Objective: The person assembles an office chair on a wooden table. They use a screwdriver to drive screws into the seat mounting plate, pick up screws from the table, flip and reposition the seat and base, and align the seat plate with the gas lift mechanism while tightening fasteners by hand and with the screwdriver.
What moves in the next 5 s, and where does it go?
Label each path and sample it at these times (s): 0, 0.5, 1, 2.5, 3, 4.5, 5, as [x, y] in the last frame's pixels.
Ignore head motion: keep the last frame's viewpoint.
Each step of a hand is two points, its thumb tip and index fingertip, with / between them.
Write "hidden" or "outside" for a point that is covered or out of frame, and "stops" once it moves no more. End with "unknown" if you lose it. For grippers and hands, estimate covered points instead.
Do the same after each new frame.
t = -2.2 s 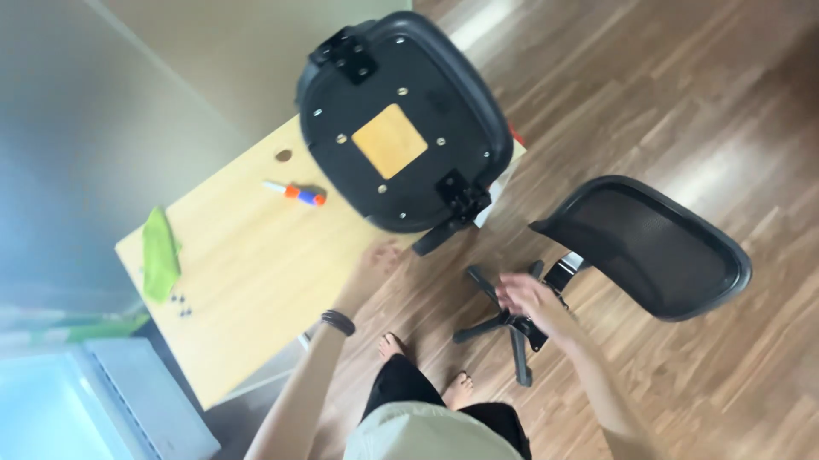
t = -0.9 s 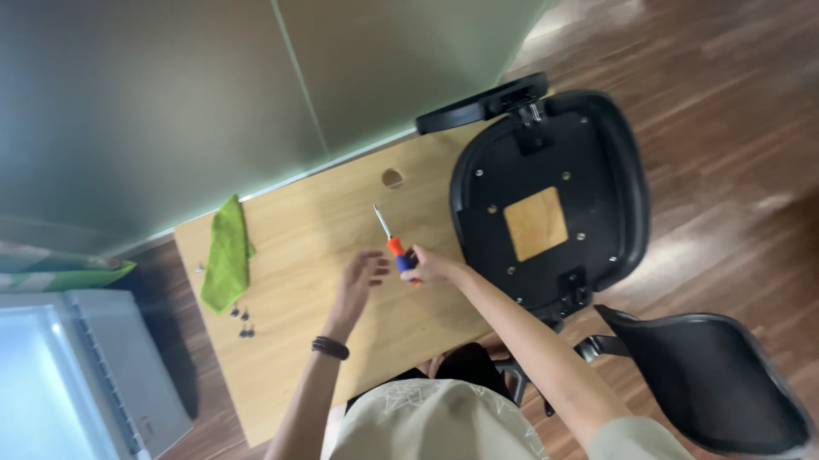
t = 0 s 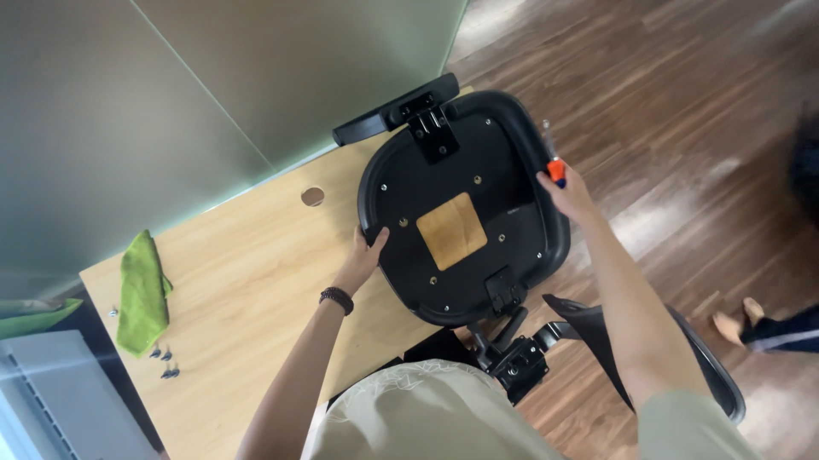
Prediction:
orange and blue screwdriver: [555, 167] [525, 165] [520, 163] [583, 137] [543, 120] [260, 152] [257, 158]
black chair seat with armrests: [461, 215] [453, 209] [453, 209] [487, 216] [479, 237] [270, 297] [267, 295]
left hand: [385, 229]/[368, 224] [371, 229]/[366, 223] [367, 228]/[371, 228] [392, 275]/[407, 270] [340, 323]/[398, 322] [147, 296]/[191, 294] [155, 314]/[197, 305]
right hand: [541, 174]/[553, 163] [515, 169]/[535, 140] [510, 172]/[527, 156] [561, 155]/[585, 140] [526, 142]/[544, 114] [271, 175]/[257, 138] [268, 180]/[250, 147]

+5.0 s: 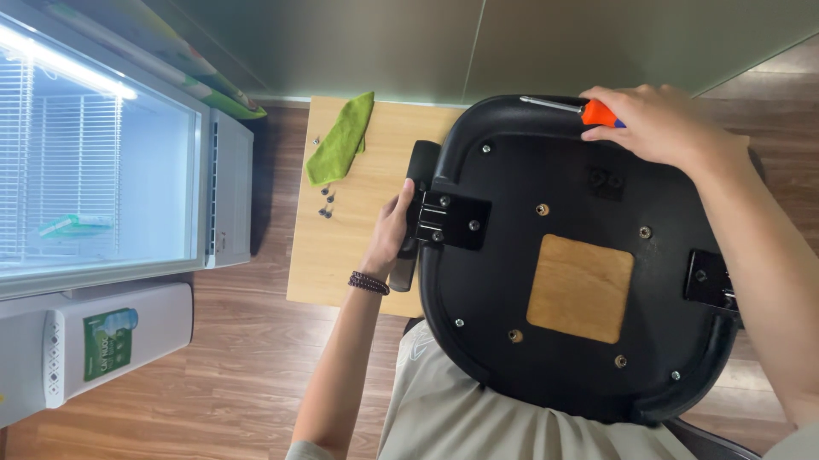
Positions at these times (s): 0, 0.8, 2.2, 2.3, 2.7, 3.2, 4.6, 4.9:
orange and blue screwdriver: [596, 114] [597, 115] [484, 179] [486, 180] [494, 187] [492, 195] [441, 191] [433, 200]
black chair seat with armrests: [584, 259] [597, 252] [624, 243] [625, 242] [623, 246] [622, 247] [620, 254] [627, 252]
left hand: [409, 183]/[424, 195] [400, 191]/[426, 198] [432, 187]/[449, 190] [432, 188]/[450, 191] [429, 194]/[440, 193] [431, 196]/[436, 191] [433, 202]/[438, 191] [438, 212]/[440, 196]
right hand: [586, 140]/[590, 98] [584, 137]/[584, 95] [504, 170]/[500, 162] [516, 168]/[505, 162] [526, 176]/[519, 170] [511, 188]/[511, 179] [419, 195]/[443, 169] [422, 209]/[434, 179]

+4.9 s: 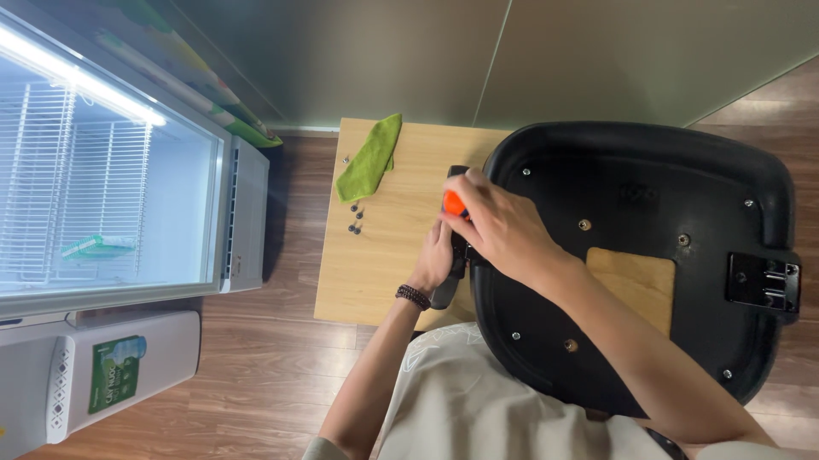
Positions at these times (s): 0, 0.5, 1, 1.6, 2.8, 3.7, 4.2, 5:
orange and blue screwdriver: [454, 206] [467, 204] stops
right hand: [443, 215]/[455, 186] [467, 215]/[453, 167] [469, 206]/[455, 161] [478, 196]/[471, 160] [478, 196]/[478, 154] [473, 196]/[475, 162] [474, 202]/[477, 171] [473, 195]/[472, 171]

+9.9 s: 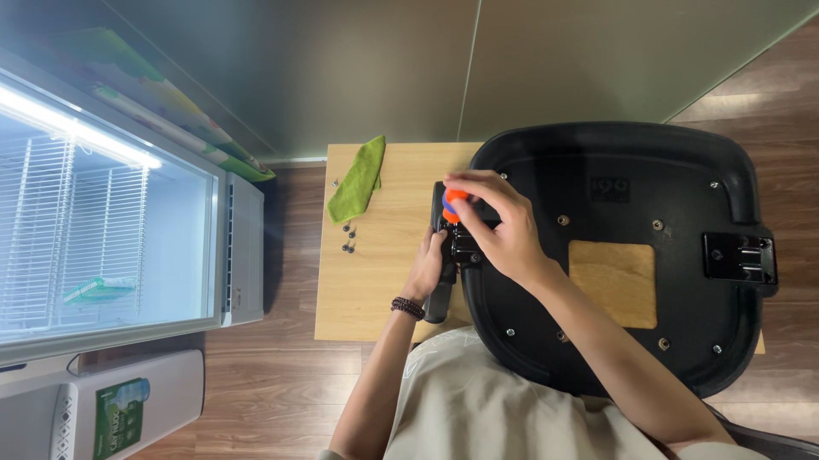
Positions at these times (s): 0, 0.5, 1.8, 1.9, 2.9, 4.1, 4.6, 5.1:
right hand: [456, 203]/[451, 184] [451, 202]/[458, 181] [453, 206]/[463, 183] [453, 209]/[458, 182] [462, 195]/[463, 174] [470, 194]/[465, 170] [471, 200]/[468, 173] [467, 206]/[471, 178]

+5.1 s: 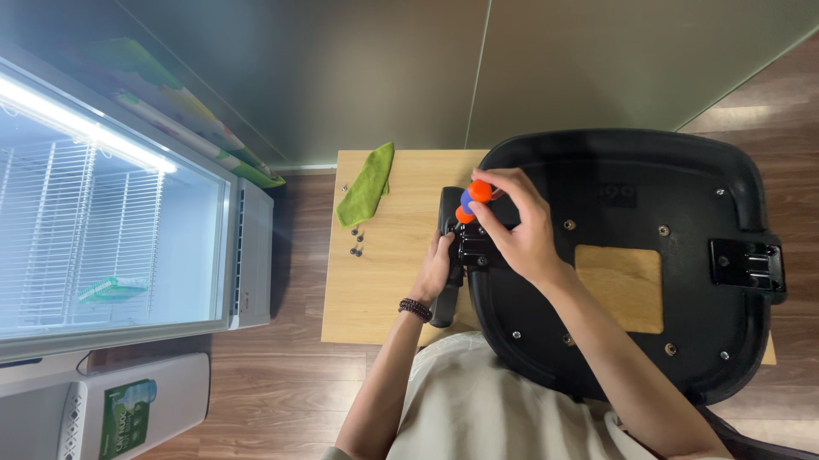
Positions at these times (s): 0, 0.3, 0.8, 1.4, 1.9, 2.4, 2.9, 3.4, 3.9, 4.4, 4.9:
right hand: [471, 207]/[476, 179] [465, 212]/[472, 186] [464, 214]/[472, 186] [467, 212]/[469, 187] [464, 205]/[468, 179] [463, 203]/[461, 174] [465, 200]/[467, 169] [473, 195]/[470, 167] [479, 191]/[465, 165] stops

